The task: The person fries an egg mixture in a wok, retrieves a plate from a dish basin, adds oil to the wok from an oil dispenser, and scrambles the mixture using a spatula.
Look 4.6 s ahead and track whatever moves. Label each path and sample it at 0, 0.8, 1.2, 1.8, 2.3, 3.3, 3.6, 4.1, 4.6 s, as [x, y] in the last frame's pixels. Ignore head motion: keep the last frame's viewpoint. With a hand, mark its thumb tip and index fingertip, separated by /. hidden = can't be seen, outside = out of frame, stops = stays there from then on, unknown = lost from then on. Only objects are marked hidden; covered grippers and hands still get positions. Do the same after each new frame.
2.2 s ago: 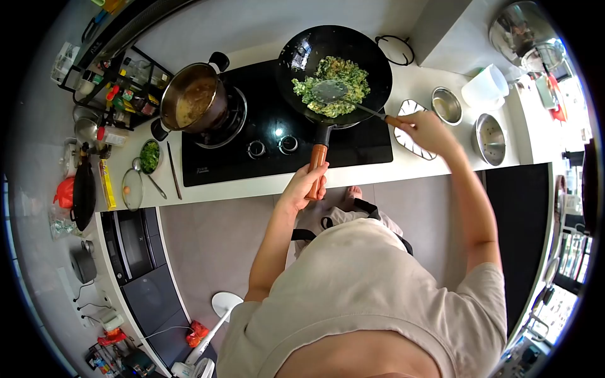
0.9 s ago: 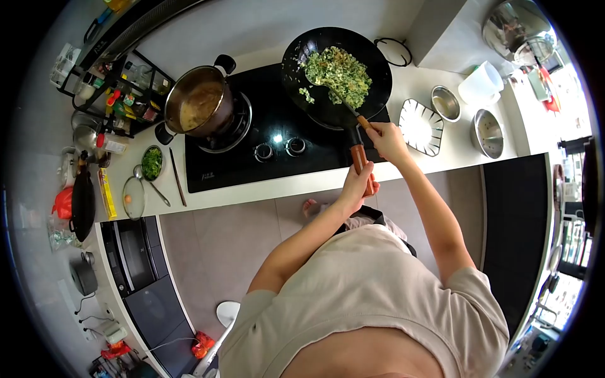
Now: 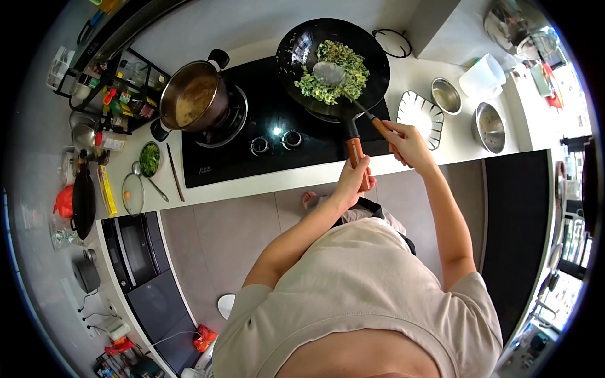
metal spatula with wooden handle: [361, 107] [404, 85] [385, 83] [369, 99] [384, 112] [403, 78] [387, 73] [355, 87] [390, 93]
left hand: [368, 157]/[364, 160] [356, 158]/[353, 162] [338, 158]/[337, 164] stops
right hand: [390, 134]/[383, 123] [441, 88]/[441, 92] [408, 82]/[419, 84] [400, 127]/[395, 117] [419, 147]/[403, 140] [437, 93]/[427, 89] [419, 86]/[406, 81] [382, 107]/[376, 99] [423, 124]/[411, 119]

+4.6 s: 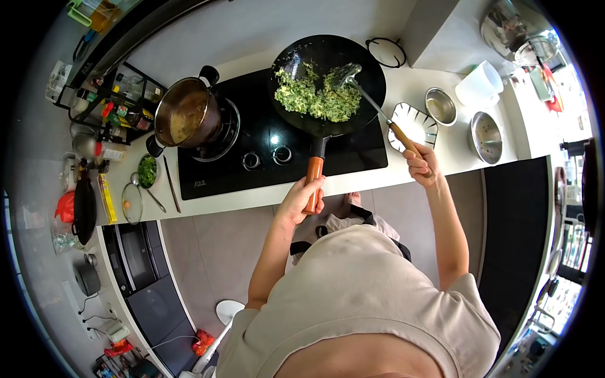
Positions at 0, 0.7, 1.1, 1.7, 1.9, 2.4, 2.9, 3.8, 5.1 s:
metal spatula with wooden handle: [378, 109] [377, 110] [371, 122] [355, 124] [338, 121] [342, 105] [354, 117] [363, 111] [343, 122]
left hand: [322, 177]/[324, 179] [321, 177]/[322, 181] [344, 177]/[342, 181] [348, 177]/[347, 181] [348, 178]/[348, 180] [348, 178]/[348, 180] [348, 178]/[347, 181] [344, 178]/[343, 181] [330, 179]/[330, 184]
right hand: [412, 140]/[399, 135] [405, 132]/[394, 123] [423, 127]/[411, 127] [392, 119]/[384, 129] [365, 132]/[359, 135] [361, 130]/[362, 122] [380, 160]/[378, 142] [397, 131]/[385, 121] [364, 128]/[368, 130]

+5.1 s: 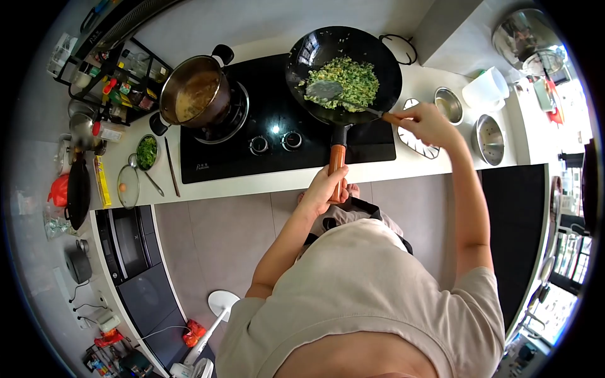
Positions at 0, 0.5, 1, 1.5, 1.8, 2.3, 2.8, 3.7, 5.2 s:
metal spatula with wooden handle: [365, 109] [379, 91] [363, 69] [424, 84] [380, 88] [375, 93] [407, 89] [380, 111] [356, 115]
left hand: [347, 165]/[344, 171] [347, 165]/[344, 170] [345, 166]/[343, 171] [335, 163]/[334, 168] [334, 163]/[334, 165] [335, 164]/[335, 166] [335, 163]/[335, 166] [340, 163]/[341, 167] [344, 163]/[343, 168]
right hand: [386, 116]/[388, 119] [404, 103]/[400, 101] [388, 99]/[378, 94] [447, 80]/[454, 82] [412, 104]/[408, 98] [410, 120]/[401, 115] [440, 121]/[431, 116] [423, 103]/[413, 109] [388, 143]/[382, 130]

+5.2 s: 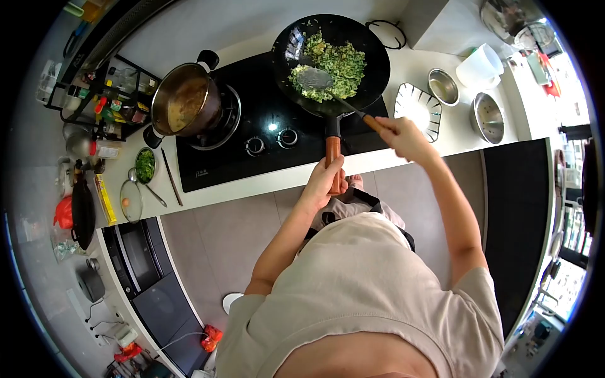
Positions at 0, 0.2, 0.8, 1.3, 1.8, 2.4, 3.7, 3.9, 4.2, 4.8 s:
metal spatula with wooden handle: [349, 106] [349, 108] [408, 79] [352, 91] [356, 110] [389, 102] [362, 85] [374, 83] [385, 77] [381, 84]
right hand: [384, 132]/[377, 119] [384, 134]/[375, 123] [448, 62]/[454, 70] [383, 120]/[377, 110] [391, 145]/[380, 137] [420, 126]/[410, 121] [396, 104]/[387, 98] [409, 105]/[395, 103] [427, 103]/[415, 100] [415, 106]/[406, 98]

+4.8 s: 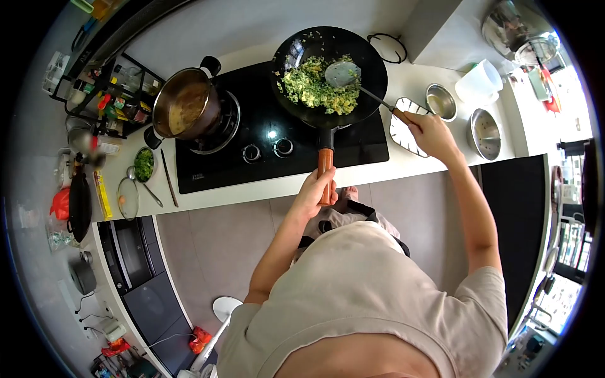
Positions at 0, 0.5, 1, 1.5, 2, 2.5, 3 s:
metal spatula with wooden handle: [376, 98] [340, 106] [348, 96] [355, 110] [347, 115] [360, 89] [352, 106]
right hand: [409, 121]/[400, 113] [369, 120]/[369, 127] [366, 136]/[368, 118] [378, 157]/[376, 135] [376, 141]/[369, 130] [379, 116]/[374, 109] [378, 127]/[371, 122]

